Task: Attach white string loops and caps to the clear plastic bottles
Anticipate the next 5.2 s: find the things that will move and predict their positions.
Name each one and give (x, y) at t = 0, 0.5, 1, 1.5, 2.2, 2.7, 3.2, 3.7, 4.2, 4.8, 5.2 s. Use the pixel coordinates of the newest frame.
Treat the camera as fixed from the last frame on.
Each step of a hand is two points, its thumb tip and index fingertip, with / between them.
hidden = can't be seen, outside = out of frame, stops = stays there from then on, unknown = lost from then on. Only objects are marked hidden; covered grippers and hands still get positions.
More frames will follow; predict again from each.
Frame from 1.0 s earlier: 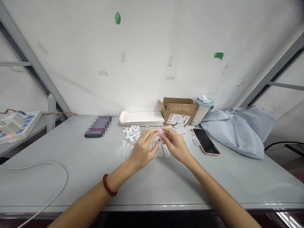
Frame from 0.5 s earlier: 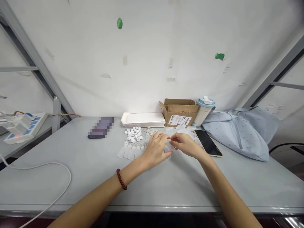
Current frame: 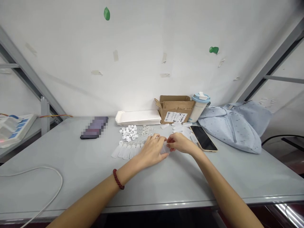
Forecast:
clear plastic bottle: hidden hidden hidden (176, 133) (173, 131) (168, 134) (166, 134) (165, 134) (164, 134) (163, 134) (161, 134)
left hand: (169, 153)/(167, 144) (163, 146)/(161, 139) (141, 132)/(146, 133) (142, 138)/(149, 139) (141, 129)/(146, 122) (139, 125)/(141, 120) (141, 127)/(142, 124) (142, 137)/(149, 138) (141, 137)/(149, 136) (147, 128)/(149, 127) (149, 128)/(151, 130)
right hand: (169, 146)/(168, 147) (170, 142)/(169, 145) (178, 131)/(174, 130) (180, 135)/(175, 131) (172, 133)/(169, 129) (165, 135)/(162, 130) (164, 136)/(160, 132) (163, 136)/(160, 132) (163, 136)/(160, 132) (162, 137)/(158, 133) (160, 137)/(156, 132)

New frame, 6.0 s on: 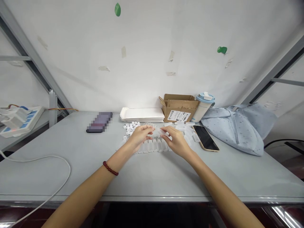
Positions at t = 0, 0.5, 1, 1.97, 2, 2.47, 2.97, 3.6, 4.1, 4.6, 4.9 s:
clear plastic bottle: (162, 132) (160, 133) (158, 134) (155, 140) (154, 141) (115, 173) (115, 169) (112, 166) stops
clear plastic bottle: hidden hidden hidden hidden hidden hidden hidden hidden (187, 141) (184, 140) (182, 137)
white string loop: (155, 129) (155, 129) (155, 130) (154, 132) (154, 132) (120, 161) (121, 157) (119, 154) stops
left hand: (156, 128)/(155, 130) (155, 129)/(155, 128) (157, 128)/(158, 130) (156, 146)/(160, 134) (154, 147)/(159, 135) (109, 180)/(125, 166) (111, 173)/(125, 160) (137, 138)/(142, 136) (145, 135)/(150, 140) unknown
right hand: (162, 135)/(159, 131) (161, 136)/(158, 132) (160, 136)/(154, 128) (157, 136)/(152, 133) (156, 138)/(150, 135) (151, 144)/(148, 144) (157, 137)/(154, 138) (171, 129)/(168, 128) (185, 133)/(182, 130) (185, 142)/(185, 137) (181, 139)/(181, 136)

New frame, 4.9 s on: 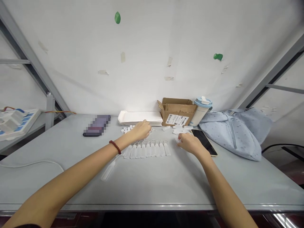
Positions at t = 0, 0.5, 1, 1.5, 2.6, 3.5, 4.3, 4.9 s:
clear plastic bottle: (181, 141) (174, 135) (154, 144) (151, 145) (151, 147) (151, 143) (117, 176) (114, 170)
white string loop: (150, 129) (152, 123) (140, 138) (143, 142) (144, 143) (148, 137) (122, 163) (120, 161)
left hand: (148, 132)/(148, 134) (151, 120)/(151, 120) (144, 136)/(141, 136) (149, 141)/(148, 143) (150, 146)/(148, 147) (148, 146)/(151, 141) (111, 184)/(122, 168) (113, 175)/(122, 160)
right hand: (180, 143)/(180, 141) (171, 137)/(171, 133) (154, 147)/(150, 141) (152, 148)/(148, 142) (150, 151)/(149, 145) (151, 146)/(149, 141) (131, 188)/(124, 178) (132, 181)/(127, 176)

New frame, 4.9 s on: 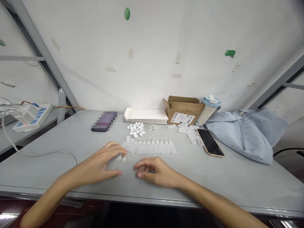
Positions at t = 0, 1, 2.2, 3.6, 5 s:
clear plastic bottle: hidden (172, 128) (171, 132) (160, 134) (160, 137)
left hand: (120, 169)/(128, 155) (144, 131)/(150, 133) (141, 125)/(149, 122) (156, 130)/(156, 130) (155, 122)/(156, 138)
right hand: (139, 176)/(133, 171) (179, 134)/(170, 126) (173, 131)/(168, 130) (164, 134)/(163, 133) (158, 139)/(158, 136)

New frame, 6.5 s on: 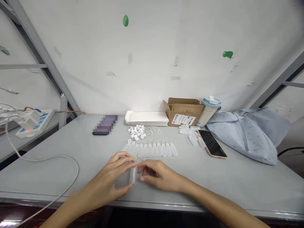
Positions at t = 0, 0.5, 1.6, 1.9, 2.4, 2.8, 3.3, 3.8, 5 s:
clear plastic bottle: hidden hidden (182, 131) (182, 130) (179, 133) (161, 141) (160, 140) stops
white string loop: hidden hidden (152, 132) (151, 129) (148, 130) (154, 134) (157, 136) (157, 137) (155, 134)
left hand: (128, 180)/(138, 166) (122, 180)/(134, 166) (149, 137)/(150, 143) (146, 131)/(153, 129) (148, 129)/(150, 130) (153, 136)/(155, 135) (154, 138)/(159, 139) (155, 140)/(160, 140) (158, 139)/(159, 141)
right hand: (141, 181)/(135, 172) (140, 185)/(134, 175) (186, 132)/(182, 131) (186, 134)/(182, 132) (177, 133)/(174, 130) (161, 144)/(157, 138) (160, 145)/(158, 134) (161, 143)/(158, 138) (160, 145)/(157, 139)

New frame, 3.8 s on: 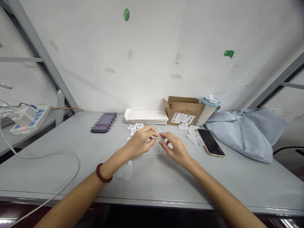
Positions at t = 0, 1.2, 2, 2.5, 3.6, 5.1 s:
clear plastic bottle: (159, 139) (158, 139) (158, 142) (155, 149) (133, 171) (134, 171)
white string loop: (156, 136) (155, 132) (158, 134) (156, 142) (140, 159) (140, 158)
left hand: (155, 138)/(160, 139) (158, 137)/(159, 139) (160, 149)/(163, 139) (156, 154)/(160, 146) (131, 178)/(139, 165) (145, 127)/(150, 125)
right hand: (161, 142)/(158, 136) (160, 143)/(157, 137) (158, 142)/(157, 137) (154, 146)/(156, 145) (141, 181)/(141, 176) (192, 138)/(190, 134)

